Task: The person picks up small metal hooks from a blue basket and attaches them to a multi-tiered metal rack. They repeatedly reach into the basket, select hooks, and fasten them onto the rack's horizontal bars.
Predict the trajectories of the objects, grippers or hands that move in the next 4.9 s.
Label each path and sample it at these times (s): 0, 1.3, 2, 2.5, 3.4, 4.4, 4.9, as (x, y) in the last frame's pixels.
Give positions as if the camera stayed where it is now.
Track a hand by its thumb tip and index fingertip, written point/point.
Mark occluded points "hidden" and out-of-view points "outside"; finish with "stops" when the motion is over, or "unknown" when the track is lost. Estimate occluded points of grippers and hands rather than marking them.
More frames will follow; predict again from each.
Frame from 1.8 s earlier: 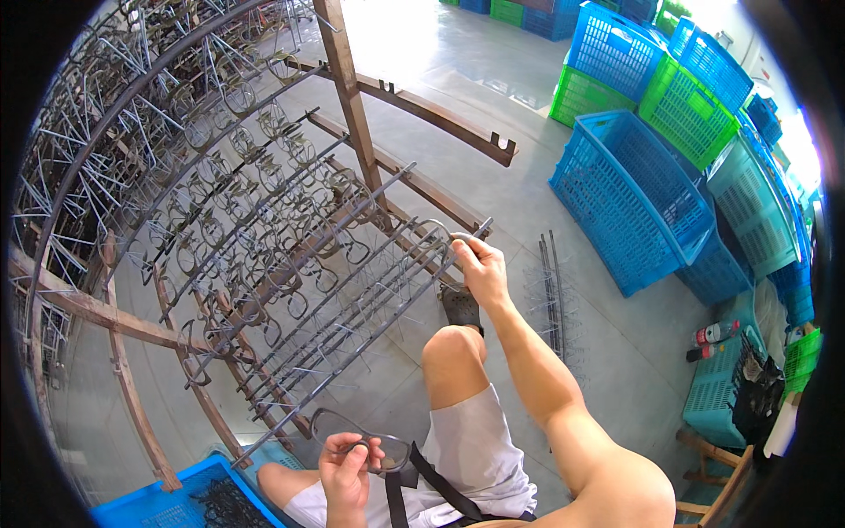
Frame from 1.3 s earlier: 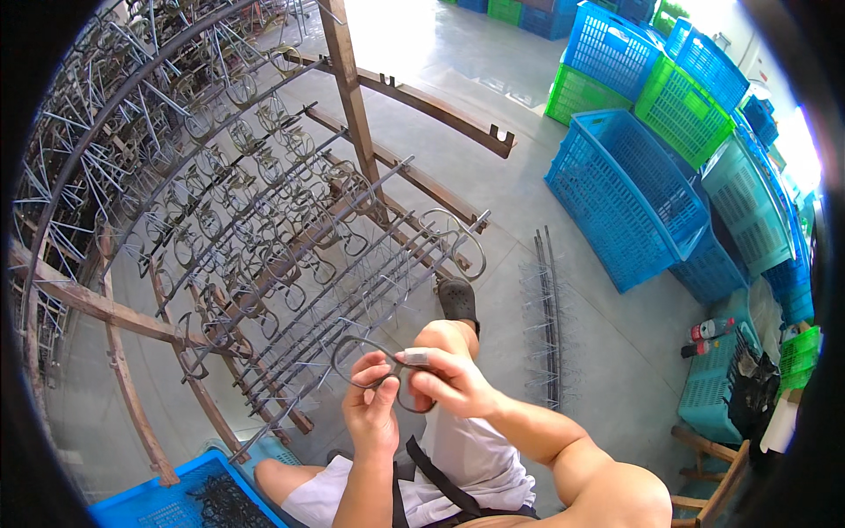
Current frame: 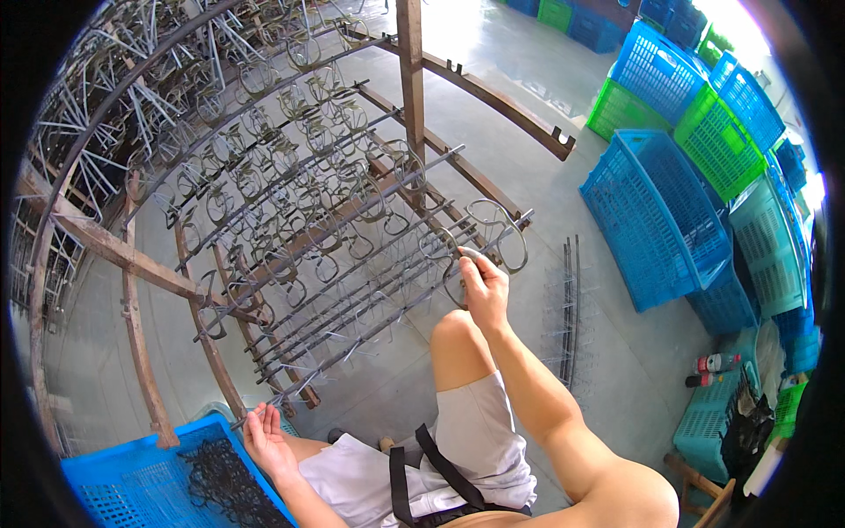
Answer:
bunch of eyeglass frames: hidden hidden (222, 468) (209, 499) (222, 524) (226, 481) (202, 514)
dark eyeglass frame: hidden hidden hidden hidden (239, 489) (235, 462) (415, 283)
left hand: (247, 416)/(256, 410) (263, 491)/(248, 502) (248, 470)/(232, 468) (198, 514)/(192, 502) (232, 527)/(210, 509) (251, 497)/(243, 492) (205, 518)/(209, 514)
right hand: (462, 261)/(458, 251) (407, 397)/(393, 368) (401, 425)/(386, 402) (323, 491)/(317, 480) (230, 478)/(229, 483) (235, 447)/(235, 448) (432, 280)/(427, 270)

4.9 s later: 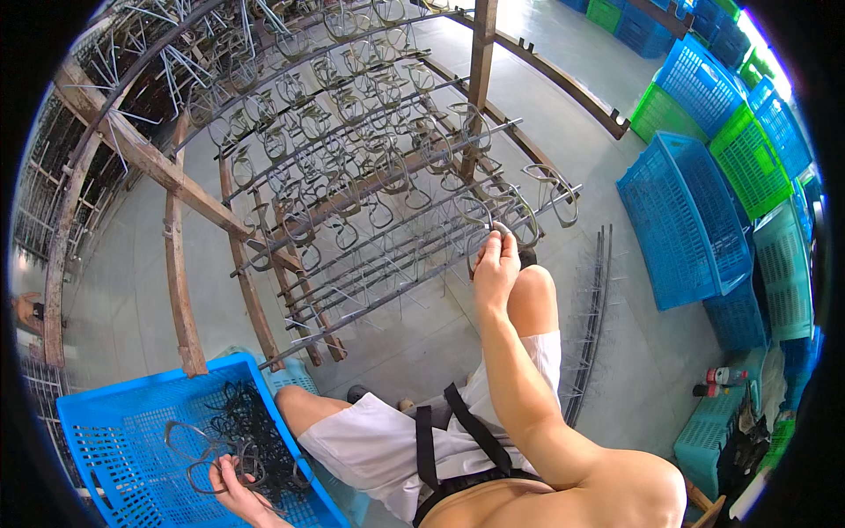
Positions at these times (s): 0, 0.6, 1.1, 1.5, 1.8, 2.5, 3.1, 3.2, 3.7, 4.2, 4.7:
bunch of eyeglass frames: (215, 458) (307, 435) (334, 422) (356, 422) (370, 400) (387, 420) (392, 427) (393, 427) (396, 419) (388, 439) (363, 429)
dark eyeglass frame: (475, 235) (466, 238) (468, 238) (453, 244) (466, 236) stops
dark eyeglass frame: hidden hidden hidden hidden hidden (426, 260) (401, 273) (399, 272) (407, 273) (414, 272) (414, 272)
dark eyeglass frame: hidden hidden hidden hidden hidden hidden hidden hidden hidden (395, 407) (374, 293)
left hand: (218, 462)/(223, 459) (311, 458)/(312, 450) (341, 448)/(343, 435) (359, 422)/(360, 412) (373, 407)/(371, 399) (368, 395)/(384, 392) (373, 415)/(378, 402) (375, 416)/(377, 401) (371, 400)/(384, 389) (395, 416)/(401, 424) (357, 418)/(346, 406)
right hand: (493, 233)/(488, 223) (489, 225)/(478, 225) (488, 230)/(481, 223) (471, 237)/(469, 228) (476, 241)/(476, 231) (447, 262)/(443, 250) (418, 271)/(414, 261) (416, 272)/(413, 262) (422, 266)/(419, 257) (404, 419)/(388, 407) (388, 293)/(386, 276)

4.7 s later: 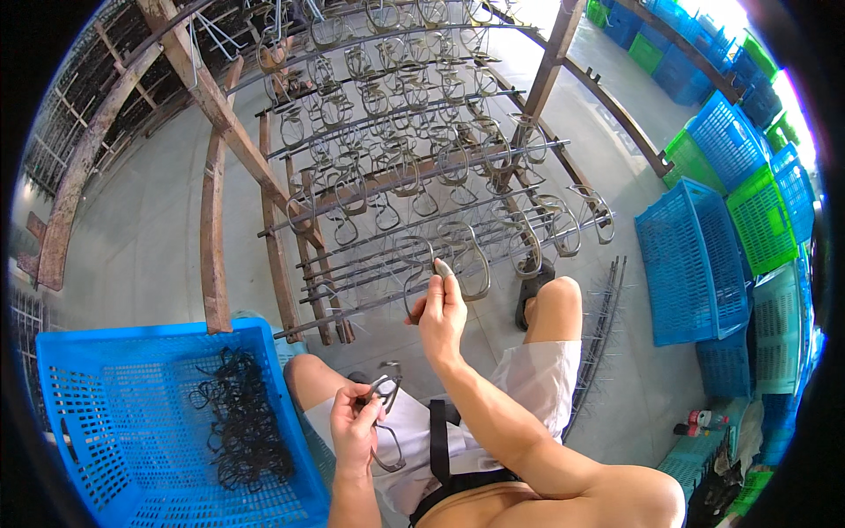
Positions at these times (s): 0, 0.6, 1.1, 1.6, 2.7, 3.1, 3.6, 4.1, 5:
dark eyeglass frame: (416, 277) (406, 276) (398, 279) (402, 284) (402, 284) (402, 284) (402, 284) (402, 284) hidden
dark eyeglass frame: hidden hidden hidden (340, 359) (338, 300) (326, 302) (342, 303) (342, 303) hidden
left hand: (377, 403)/(367, 389) (365, 409)/(360, 404) (361, 411)/(363, 398) (337, 370)/(316, 341) (324, 312)/(335, 311) (322, 313)/(334, 318) (337, 331)/(340, 329) (342, 379)/(325, 368) (338, 406)/(361, 428)
right hand: (432, 278)/(429, 262) (425, 271)/(421, 258) (411, 276)/(414, 261) (373, 361)/(368, 337) (360, 297)/(360, 282) (343, 313)/(349, 288) (374, 341)/(387, 297) (413, 270)/(410, 240) (425, 423)/(406, 401)

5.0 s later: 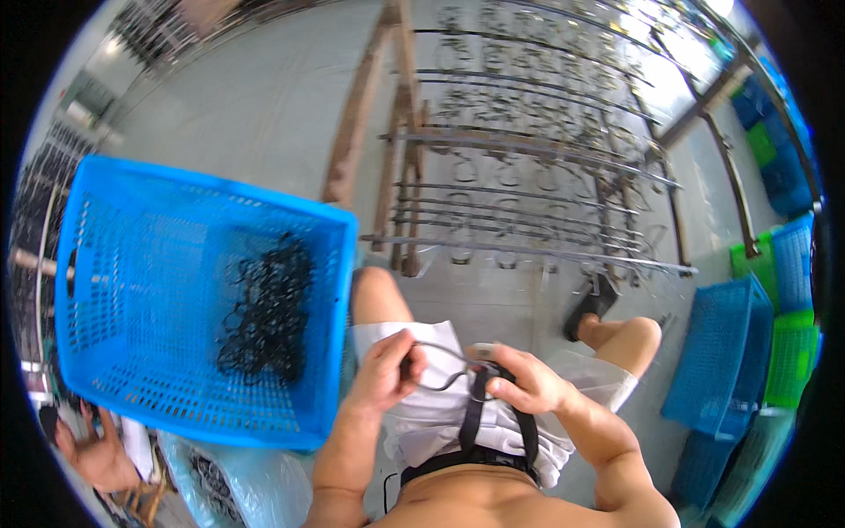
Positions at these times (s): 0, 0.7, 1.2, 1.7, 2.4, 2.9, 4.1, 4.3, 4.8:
dark eyeglass frame: (456, 370) (645, 301) (693, 297) (661, 262) (657, 256) (667, 254) (682, 268) stops
bunch of eyeglass frames: hidden hidden hidden hidden hidden (267, 304) (304, 310) (296, 297) (298, 274)
dark eyeglass frame: hidden hidden hidden hidden hidden hidden hidden (337, 335) (671, 278)
left hand: (408, 330)/(419, 361) (318, 265)/(300, 260) (308, 231)/(291, 226) (261, 270)/(251, 271) (259, 278)/(265, 281) (247, 296)/(252, 290) (305, 331)/(315, 320) (273, 327)/(279, 310) (261, 299)/(255, 292)
right hand: (488, 381)/(478, 352) (667, 311)/(661, 323) (705, 308)/(705, 302) (684, 273)/(683, 265) (673, 267)/(671, 258) (683, 266)/(689, 264) (327, 305)/(319, 283) (345, 326)/(342, 317) (677, 283)/(676, 272)

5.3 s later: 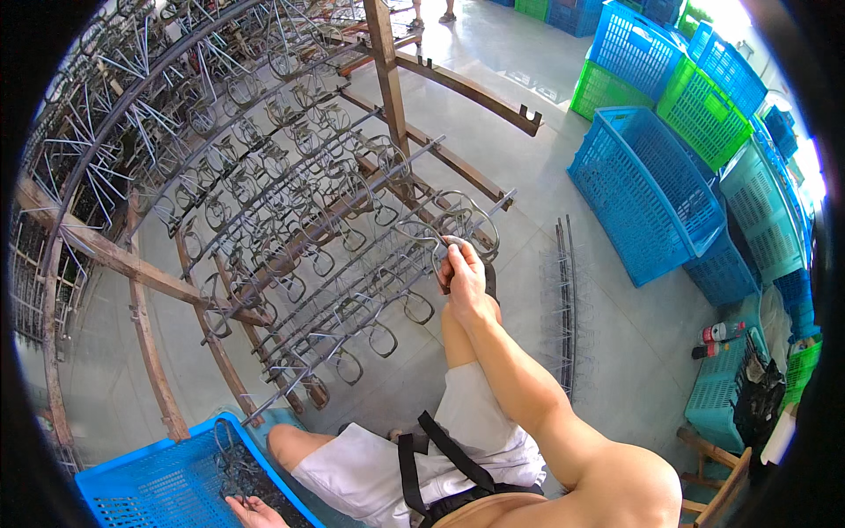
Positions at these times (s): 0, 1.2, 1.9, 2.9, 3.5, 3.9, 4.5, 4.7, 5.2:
bunch of eyeglass frames: (235, 465) (233, 468) (264, 510) (295, 460) (292, 455) (292, 454) (270, 481) (279, 468) (284, 458)
dark eyeglass frame: hidden hidden (265, 466) (380, 289) (369, 303) (380, 291) stops
dark eyeglass frame: hidden hidden hidden hidden hidden hidden (353, 357) (348, 328) (338, 328)
left hand: (221, 500)/(221, 496) (231, 508)/(235, 502) (253, 515)/(254, 512) (315, 472)/(313, 469) (307, 468)/(306, 464) (312, 465)/(307, 459) (323, 462)/(308, 452) (320, 462)/(305, 458) (323, 460)/(316, 456)
right hand: (452, 245)/(444, 239) (450, 250)/(451, 236) (269, 464)/(263, 453) (407, 280)/(399, 277) (385, 298)/(382, 285) (398, 286)/(397, 273) (360, 357)/(361, 337) (367, 321)/(364, 314) (357, 320)/(350, 311)

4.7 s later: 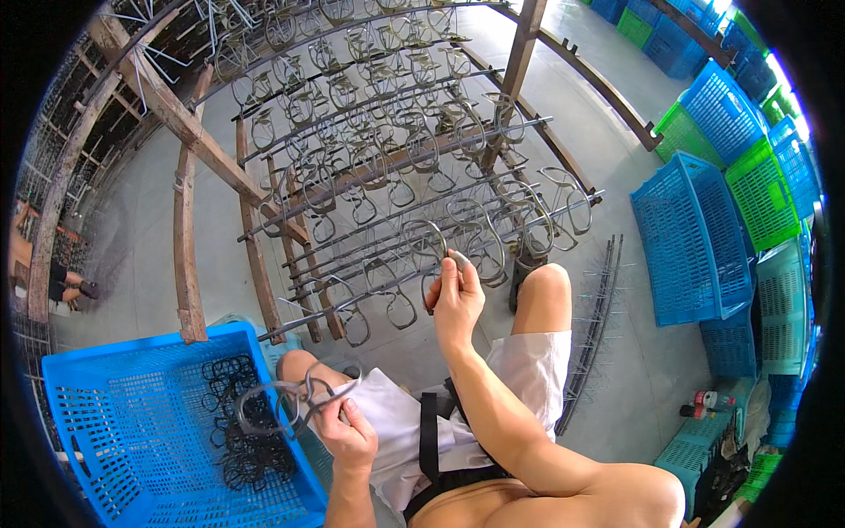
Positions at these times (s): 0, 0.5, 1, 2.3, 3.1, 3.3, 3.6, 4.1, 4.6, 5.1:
dark eyeglass frame: (428, 264) (416, 262) (399, 269) (418, 263) stops
dark eyeglass frame: hidden hidden hidden (395, 401) (370, 288) (363, 286) stops
dark eyeglass frame: hidden hidden hidden (323, 402) (320, 385) (324, 402) (319, 399) (303, 391) (300, 381) (309, 324)
left hand: (347, 403)/(334, 394) (348, 401)/(341, 395) (346, 399)/(325, 385) (349, 425)/(370, 425) (361, 408)/(334, 385) (329, 418)/(328, 408) (319, 411)/(322, 403) (305, 412)/(303, 400) (301, 398)/(296, 391) (300, 357)/(293, 345)
right hand: (450, 263)/(445, 255) (439, 259)/(431, 248) (415, 272)/(417, 254) (398, 373)/(383, 369) (392, 292)/(388, 278) (385, 287)/(380, 277) (383, 287)/(378, 275) (366, 297)/(370, 275) (368, 293)/(374, 270) (328, 335)/(330, 312)

